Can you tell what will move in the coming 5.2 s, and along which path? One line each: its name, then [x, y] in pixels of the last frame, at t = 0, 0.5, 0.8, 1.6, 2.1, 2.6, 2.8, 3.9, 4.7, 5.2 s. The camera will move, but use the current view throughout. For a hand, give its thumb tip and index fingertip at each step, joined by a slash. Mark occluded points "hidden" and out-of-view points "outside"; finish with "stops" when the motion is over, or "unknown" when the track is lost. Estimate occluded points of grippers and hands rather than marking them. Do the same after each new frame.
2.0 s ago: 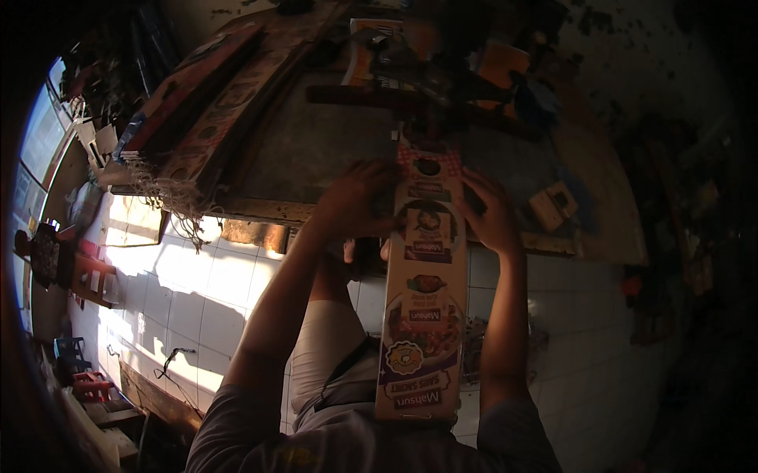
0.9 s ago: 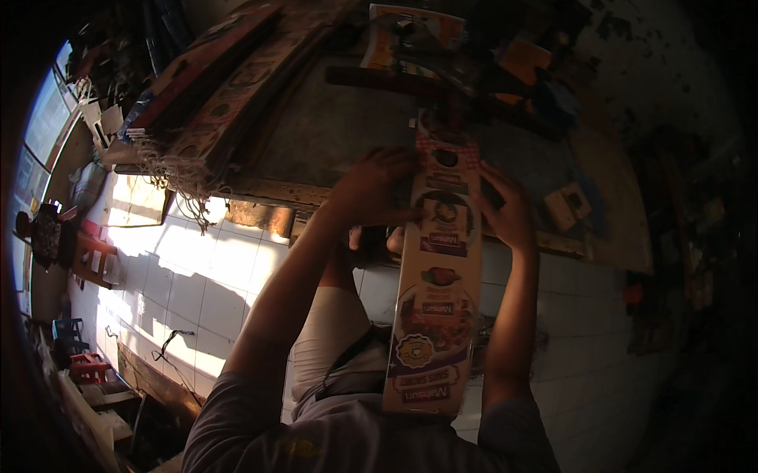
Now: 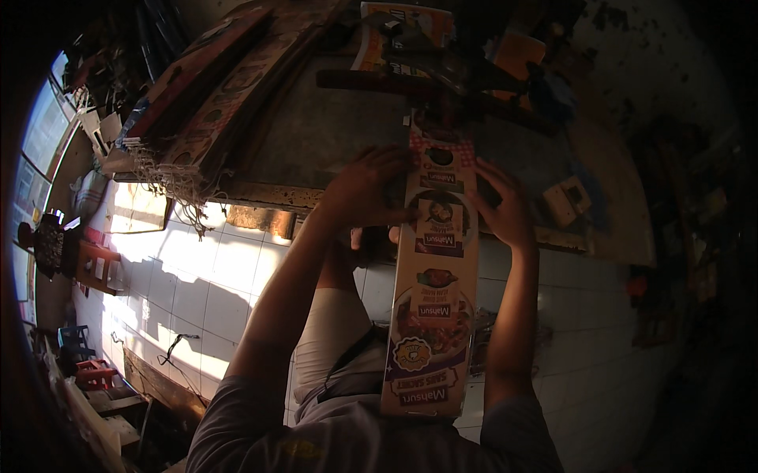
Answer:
small wooden block jig with a cut-out: [566, 201] [566, 201] [566, 201] [566, 201] [566, 201] [566, 201] [566, 201] [566, 201] [567, 199] [441, 213]
left hand: [410, 214]/[414, 162] [411, 216]/[414, 161] [411, 214]/[413, 161] [413, 217]/[413, 162] [413, 218]/[413, 163] [411, 217]/[417, 161] [412, 218]/[416, 161] [411, 217]/[416, 160] [412, 217]/[413, 165] [399, 196]/[407, 158]

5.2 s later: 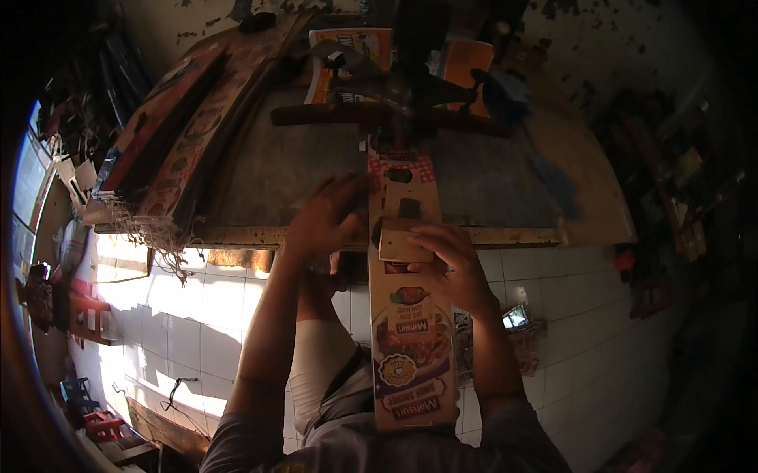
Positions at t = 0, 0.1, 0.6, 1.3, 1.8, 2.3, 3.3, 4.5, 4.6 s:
clear plastic film: hidden hidden hidden hidden hidden hidden [504, 202] [523, 195] [525, 194]
right hand: [413, 269]/[414, 238] [417, 266]/[419, 235] [493, 229]/[496, 204] [501, 213]/[501, 204] [509, 208]/[509, 208] [483, 233]/[494, 218] [495, 210]/[494, 206] [536, 202]/[536, 199] [541, 204]/[542, 201]

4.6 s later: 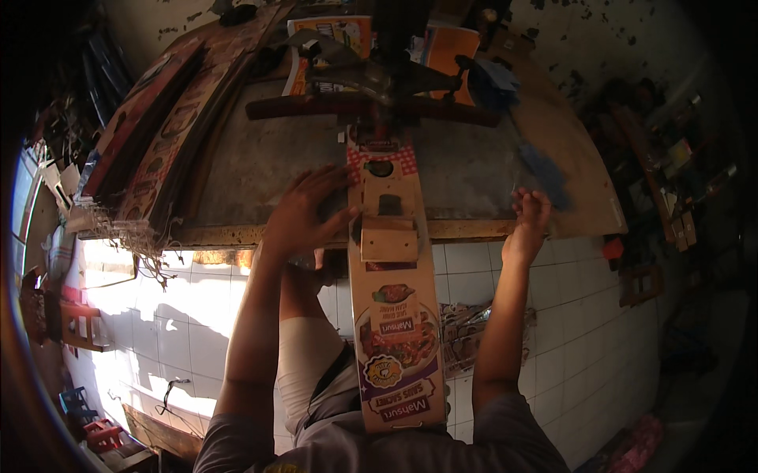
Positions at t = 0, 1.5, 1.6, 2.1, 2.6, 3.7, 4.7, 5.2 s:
clear plastic film: [512, 184] [395, 177] [395, 176] [388, 193] [388, 197] stops
left hand: [352, 211]/[349, 178] [354, 173]/[351, 160] [355, 178]/[346, 156] [352, 196]/[355, 181] [357, 218]/[356, 193] [361, 221]/[368, 200] [361, 220]/[364, 204] [359, 220]/[361, 206]
right hand: [529, 194]/[530, 191] [427, 180]/[436, 149] [429, 179]/[436, 149] [425, 197]/[420, 192] [423, 201]/[417, 192] [415, 216]/[413, 205] stops

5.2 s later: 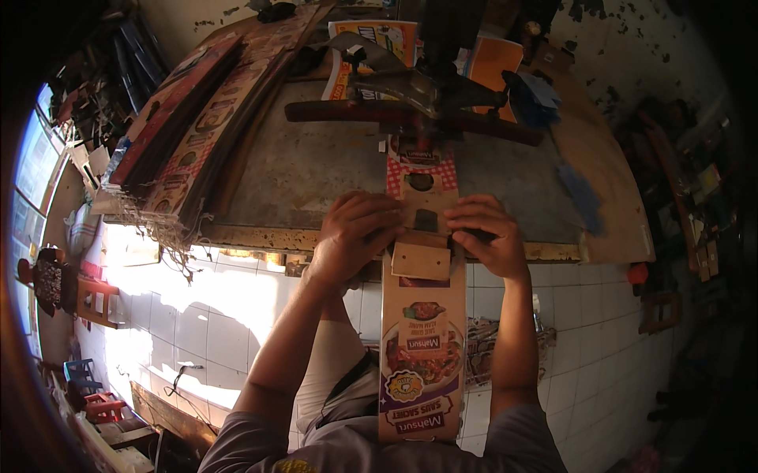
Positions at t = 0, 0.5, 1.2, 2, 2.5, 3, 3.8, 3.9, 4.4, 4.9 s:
small wooden block jig with a cut-out: [423, 245] [422, 244] [422, 243] [421, 245] [435, 232] [441, 232] [436, 234] [435, 233] [424, 165] [421, 167]
left hand: [395, 232]/[398, 219] [396, 230]/[397, 220] [396, 229]/[399, 215] [382, 232]/[383, 211] [378, 236]/[376, 205] [392, 242]/[391, 210] [394, 242]/[391, 209] stops
right hand: [453, 236]/[450, 226] [451, 237]/[448, 225] [570, 173]/[554, 170] [438, 272]/[444, 240] [441, 279]/[440, 254] [447, 279]/[446, 256] [441, 280]/[442, 252] [441, 279]/[441, 250] [427, 193]/[427, 172] [424, 190]/[424, 170]

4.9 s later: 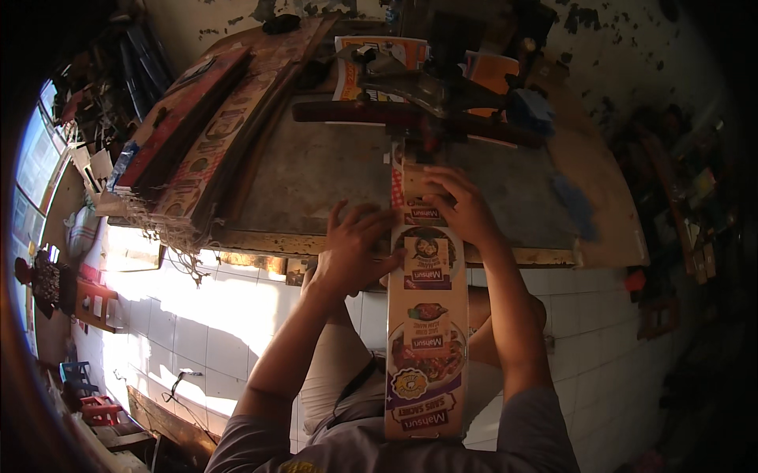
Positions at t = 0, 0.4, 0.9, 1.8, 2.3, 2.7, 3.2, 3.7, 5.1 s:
right hand: [427, 199]/[427, 181] [429, 199]/[429, 180] [430, 198]/[430, 177] [451, 191]/[448, 175] [453, 188]/[448, 175] [452, 190]/[447, 173] [451, 190]/[448, 170] [451, 191]/[449, 172] [443, 194]/[445, 177]

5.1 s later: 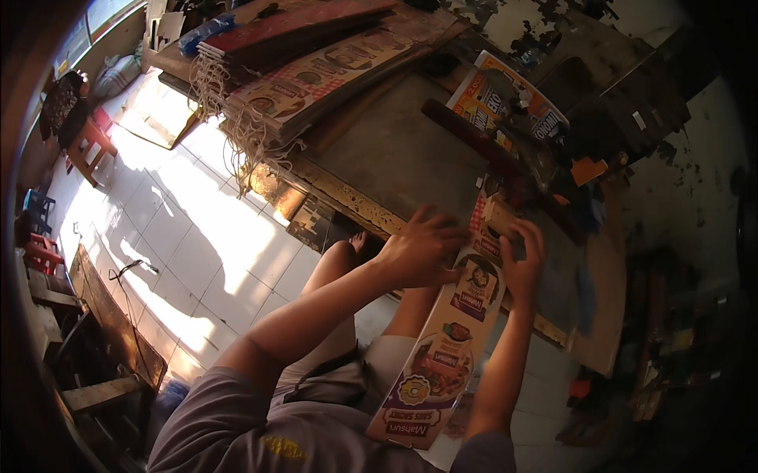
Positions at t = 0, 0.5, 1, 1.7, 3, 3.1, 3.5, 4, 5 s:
small wooden block jig with a cut-out: [502, 218] [505, 218] [498, 218] [568, 291] stops
left hand: [461, 272]/[468, 241] [461, 273]/[470, 241] [447, 265]/[457, 236] [368, 259]/[382, 235] [383, 254]/[378, 240] stops
right hand: [504, 238]/[514, 225] [505, 239]/[518, 226] [491, 241]/[507, 228] [552, 307]/[566, 304] [500, 324]/[520, 315] stops

